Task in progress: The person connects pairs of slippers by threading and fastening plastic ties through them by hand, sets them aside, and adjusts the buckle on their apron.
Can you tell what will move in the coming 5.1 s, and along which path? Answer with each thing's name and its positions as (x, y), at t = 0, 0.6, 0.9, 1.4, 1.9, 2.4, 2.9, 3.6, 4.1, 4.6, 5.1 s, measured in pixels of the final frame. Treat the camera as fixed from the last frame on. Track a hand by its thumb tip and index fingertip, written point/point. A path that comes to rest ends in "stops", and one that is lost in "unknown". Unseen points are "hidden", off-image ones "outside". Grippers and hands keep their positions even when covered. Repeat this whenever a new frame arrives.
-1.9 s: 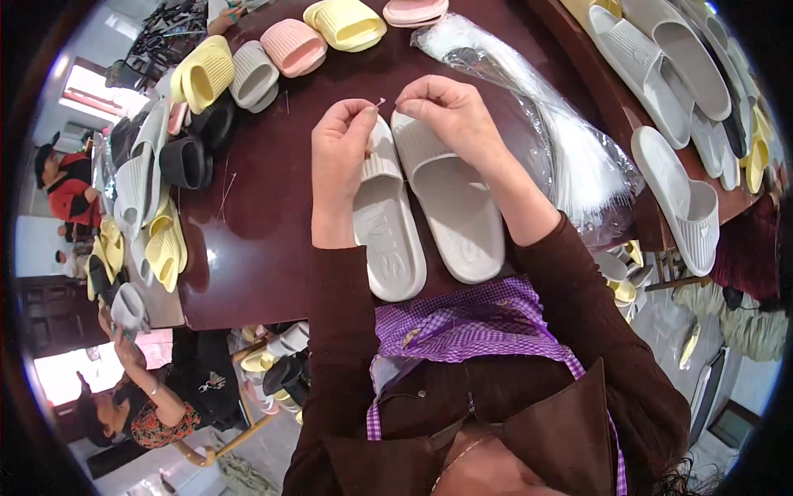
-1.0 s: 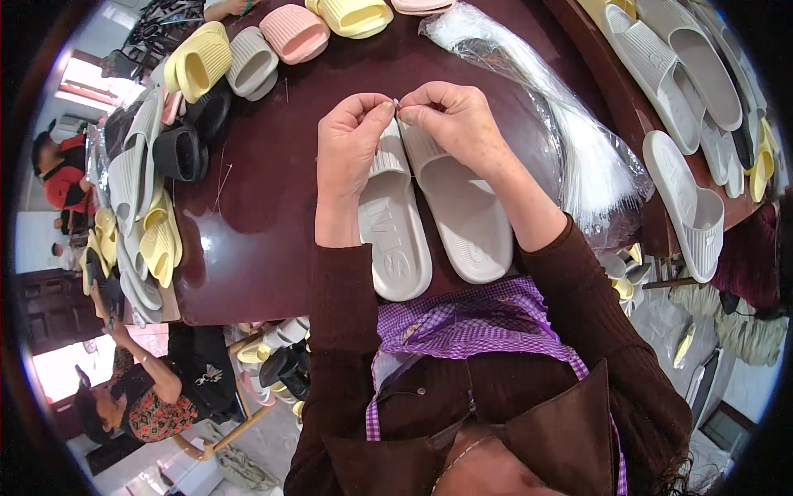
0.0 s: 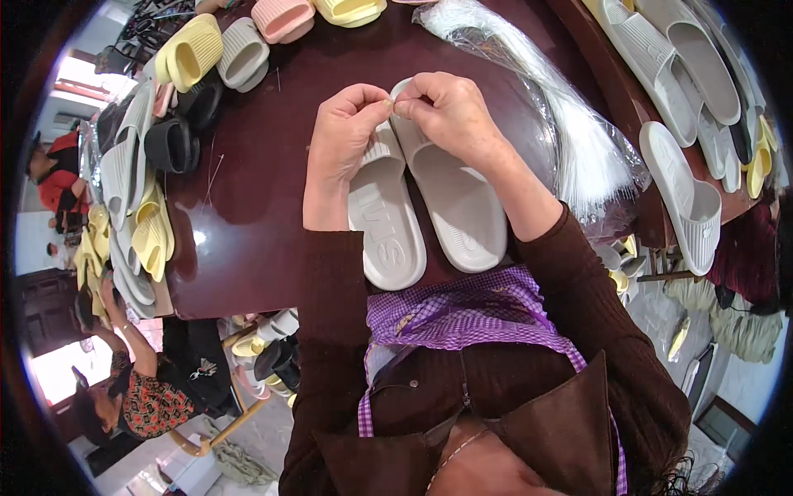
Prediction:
light gray slipper: (387, 207) (387, 207) (387, 207) (387, 207) (387, 207) (387, 207) (387, 207) (454, 132) (661, 66) (668, 66) (683, 70)
light gray slipper: (452, 188) (452, 188) (452, 188) (452, 188) (452, 188) (452, 188) (456, 166) (506, 38) (696, 43) (702, 43) (711, 49)
thin clear plastic tie: (394, 103) (393, 101) (393, 102) (392, 95) (388, 87) (383, 90) hidden hidden hidden hidden hidden
left hand: (388, 103)/(389, 100) (390, 103)/(391, 100) (390, 105)/(393, 101) (384, 98)/(386, 96) (377, 90)/(382, 89) (377, 91)/(381, 88) (281, 108)/(276, 95) (291, 107)/(294, 102) (302, 108)/(305, 102) (290, 123)/(294, 119) (283, 131)/(287, 126)
right hand: (404, 102)/(407, 98) (405, 103)/(405, 100) (403, 102)/(405, 99) (406, 94)/(400, 87) (431, 83)/(428, 68) (395, 92)/(391, 88) (428, 180)/(442, 171) (437, 67)/(450, 58) (662, 41)/(665, 29) (677, 54)/(681, 39) (691, 59)/(695, 46)

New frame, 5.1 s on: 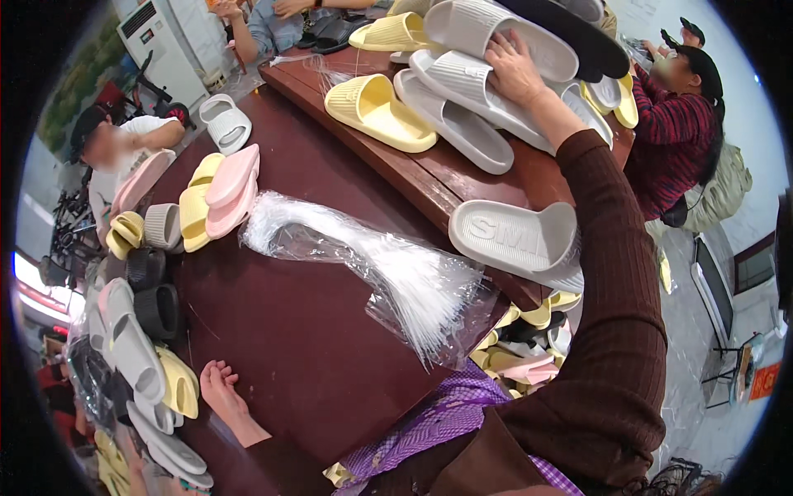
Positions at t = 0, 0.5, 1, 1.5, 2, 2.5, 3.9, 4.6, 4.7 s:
light gray slipper: (481, 97) (490, 93) (484, 119) (505, 111) (515, 98) (522, 89) hidden hidden hidden
light gray slipper: (167, 444) (167, 444) (167, 444) (167, 444) (167, 444) (167, 444) hidden (176, 463) (198, 477)
light gray slipper: hidden hidden hidden hidden hidden hidden hidden (173, 449) (187, 459)
yellow slipper: (379, 113) (379, 113) (379, 113) (395, 92) (409, 82) (420, 74) hidden (414, 93) (414, 93)
gray slipper: (454, 124) (454, 124) (454, 124) (547, 123) (552, 113) (562, 103) hidden hidden hidden
black slipper: (572, 35) (572, 35) (572, 35) (553, 43) (564, 47) (565, 36) hidden hidden hidden
left hand: (210, 366)/(211, 360) (321, 214)/(295, 181) (443, 137)/(386, 95) (474, 120)/(413, 75) unknown
right hand: (489, 69)/(486, 51) (493, 64)/(490, 46) (522, 111)/(523, 72) (554, 111)/(550, 73) (569, 92)/(561, 64) (572, 82)/(564, 58) (573, 82)/(555, 59) (361, 432)/(345, 432) (354, 434)/(331, 432)

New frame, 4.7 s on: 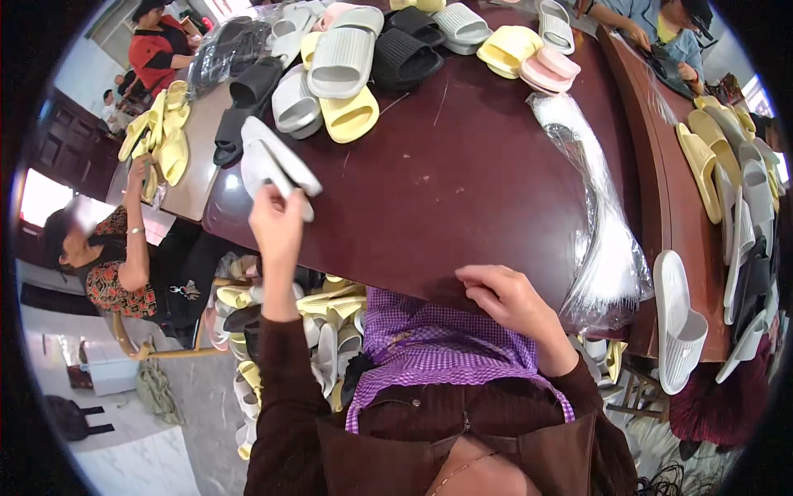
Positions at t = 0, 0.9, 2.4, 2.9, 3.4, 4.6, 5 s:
light gray slipper: (269, 177) (371, 212) (435, 225) (467, 249) (454, 188) (477, 196) (477, 196)
light gray slipper: (285, 155) (336, 160) (504, 197) (499, 175) (412, 161) (417, 170) (417, 170)
left hand: (298, 190)/(286, 192) (292, 141)/(291, 141) (447, 188)/(471, 175) (463, 201)/(461, 191) (430, 157)/(413, 153) (574, 276)/(579, 257) (584, 264)/(589, 256)
right hand: (473, 289)/(464, 269) (418, 247)/(426, 224) (557, 271)/(568, 252) (619, 292)/(625, 281) (597, 253)/(592, 240) (597, 258)/(595, 248) (592, 259)/(590, 249)

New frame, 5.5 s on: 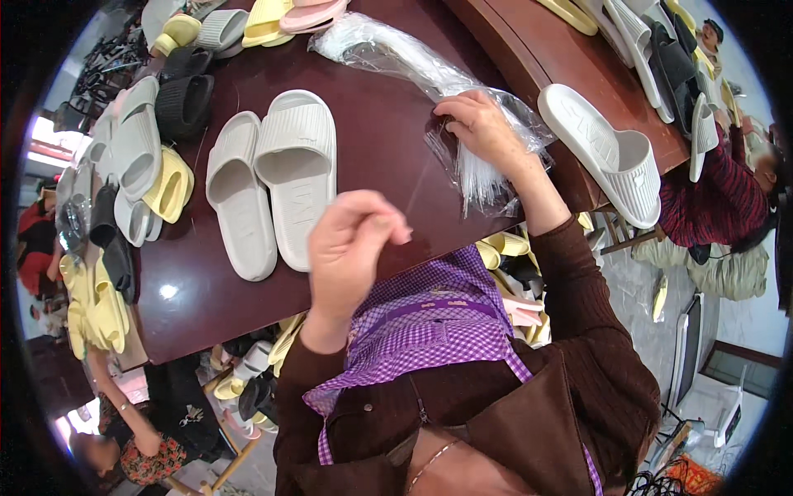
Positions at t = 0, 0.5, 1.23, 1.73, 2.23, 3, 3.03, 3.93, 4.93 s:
thin clear plastic tie: (418, 192) (351, 290) (330, 218) (305, 230) (311, 238) (276, 249) (275, 240) (277, 165) (271, 157)
left hand: (393, 216)/(395, 212) (250, 270)/(254, 258) (276, 305)/(278, 297) (284, 272)/(280, 270) (282, 288)/(279, 288) (271, 272)/(269, 272) (271, 263)/(269, 264) (275, 190)/(267, 198) (268, 176)/(261, 177)
right hand: (454, 126)/(442, 110) (453, 123)/(439, 103) (410, 126)/(387, 107) (336, 202)/(316, 192) (326, 246)/(315, 242) (296, 233)/(289, 229) (296, 225)/(290, 220) (317, 90)/(338, 91) (257, 68)/(259, 76)

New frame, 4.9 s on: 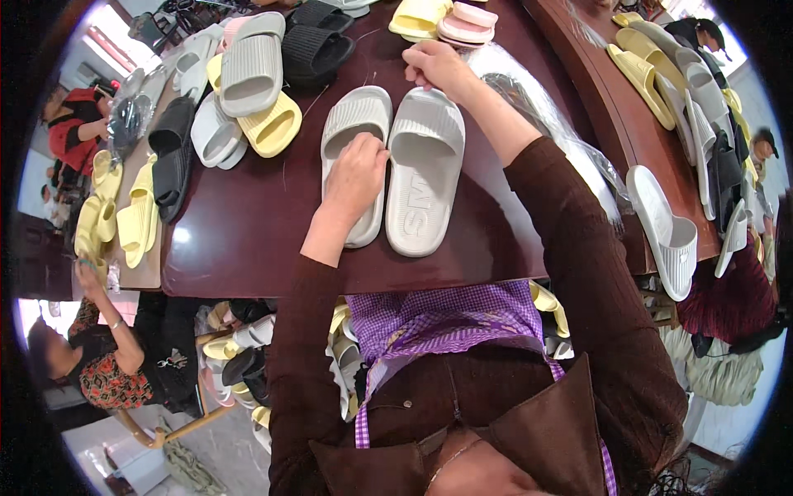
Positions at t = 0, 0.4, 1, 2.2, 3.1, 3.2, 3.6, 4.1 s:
thin clear plastic tie: (392, 139) (393, 129) (391, 70) (425, 96) stops
left hand: (386, 155)/(379, 153) (388, 155)/(379, 153) (364, 114)/(363, 98) (407, 92)/(413, 93) (413, 95)/(419, 99) (413, 96)/(420, 99) (420, 101)/(423, 106) (338, 88)/(340, 83)
right hand: (405, 55)/(403, 63) (376, 86)/(372, 88) (405, 82)/(397, 77) (439, 97)/(436, 86) (432, 101)/(430, 94) (432, 102)/(430, 95) (433, 103)/(434, 98) (442, 146)/(436, 134)

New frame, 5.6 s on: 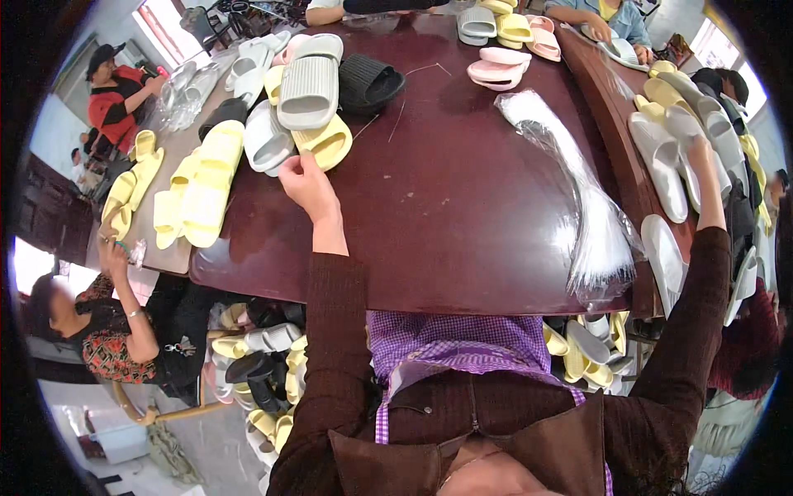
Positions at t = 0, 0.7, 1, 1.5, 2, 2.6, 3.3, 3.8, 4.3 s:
light gray slipper: (696, 155) (690, 177) stops
yellow slipper: (322, 139) (374, 229) (385, 256) (413, 227) (316, 219) (414, 207) (480, 227) stops
yellow slipper: (278, 84) (402, 167) (426, 171) (474, 162) (546, 153) (543, 197) (528, 218) (500, 216) (509, 223)
thin clear plastic tie: hidden hidden (479, 262) (479, 262) (479, 262) (439, 262) (389, 262) (382, 239) hidden
left hand: (308, 150)/(304, 152) (344, 260)/(348, 233) (345, 291)/(348, 250) (351, 254)/(345, 227) (229, 206)/(222, 185) (390, 73)/(393, 61) (399, 222)/(384, 216) (330, 246)/(323, 246) (219, 375)/(214, 379)
right hand: (691, 136)/(693, 132) (523, 126)/(519, 113) (470, 146)/(468, 147) (509, 133)/(508, 141) (599, 97)/(591, 97) (542, 101)/(537, 101) (533, 144)/(532, 142) (503, 146)/(502, 141) (547, 176)/(546, 166)

